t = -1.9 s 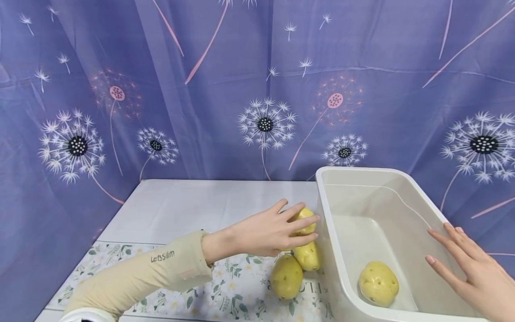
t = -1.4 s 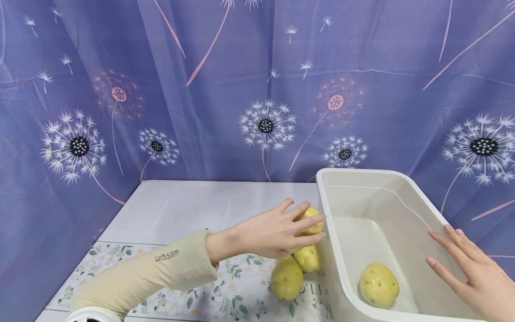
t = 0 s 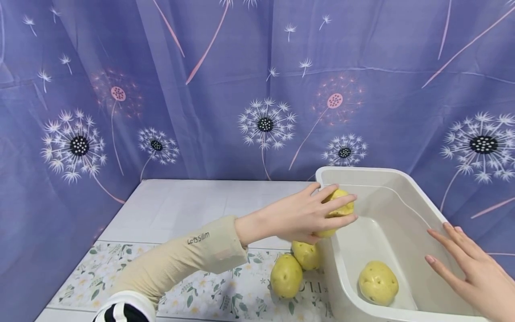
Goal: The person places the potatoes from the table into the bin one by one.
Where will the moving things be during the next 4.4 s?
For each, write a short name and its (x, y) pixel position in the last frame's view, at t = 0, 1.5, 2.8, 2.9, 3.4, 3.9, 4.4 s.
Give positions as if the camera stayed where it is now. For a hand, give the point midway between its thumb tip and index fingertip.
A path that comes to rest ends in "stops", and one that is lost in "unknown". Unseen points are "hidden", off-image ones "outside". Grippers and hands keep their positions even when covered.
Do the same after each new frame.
yellow potato: (335, 213) (354, 206) (367, 208) (366, 208) (360, 201) (356, 196) (354, 194)
left hand: (341, 228) (365, 221) (377, 221) (376, 220) (370, 212) (368, 205) (365, 204)

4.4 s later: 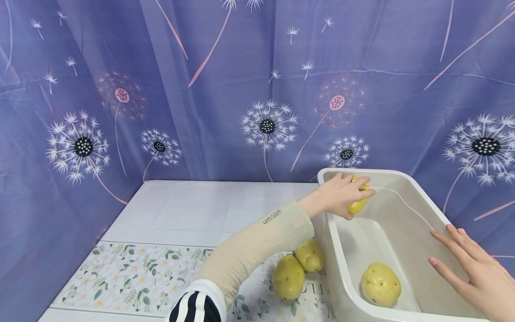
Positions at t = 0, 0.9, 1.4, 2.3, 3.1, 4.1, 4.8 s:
yellow potato: (356, 195) (375, 251) stops
left hand: (367, 205) (361, 193) (351, 195) (327, 204) (318, 218) (307, 241) (302, 269)

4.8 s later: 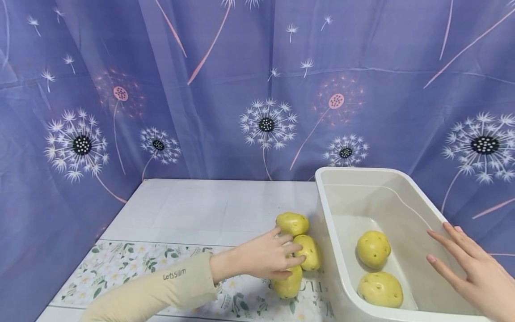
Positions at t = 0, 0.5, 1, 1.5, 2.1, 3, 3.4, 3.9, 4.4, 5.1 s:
left hand: (301, 268) (298, 273) (298, 282) (298, 287) (296, 289) (298, 293) (296, 292) (294, 293) (292, 291) (291, 288)

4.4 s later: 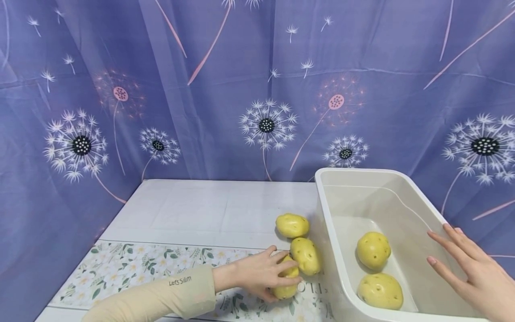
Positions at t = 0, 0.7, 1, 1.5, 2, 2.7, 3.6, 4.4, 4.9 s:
yellow potato: (284, 277) (283, 275) (284, 273) (286, 270) (287, 264) (286, 260) (289, 239) (297, 216) (300, 206)
left hand: (292, 292) (291, 289) (291, 287) (293, 285) (293, 278) (292, 274) (293, 252) (305, 231) (306, 218)

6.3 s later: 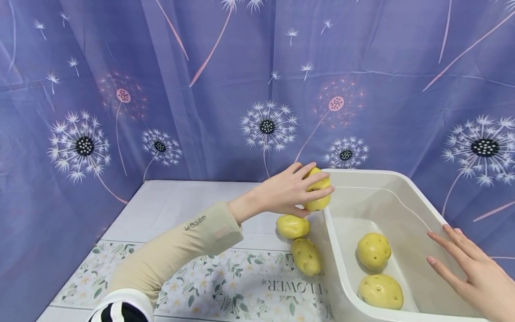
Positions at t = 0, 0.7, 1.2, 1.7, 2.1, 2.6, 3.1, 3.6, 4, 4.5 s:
yellow potato: (316, 190) (332, 184) (343, 184) (349, 183) (349, 181) (349, 180) (349, 180) (349, 181) (347, 181) (348, 255)
left hand: (324, 202) (340, 195) (351, 195) (356, 193) (358, 192) stops

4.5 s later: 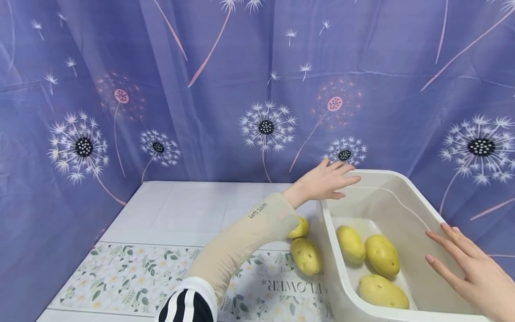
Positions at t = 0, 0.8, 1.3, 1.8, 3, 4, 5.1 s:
left hand: (355, 188) (348, 191) (343, 196) (336, 203) (315, 218) (301, 230) (298, 227)

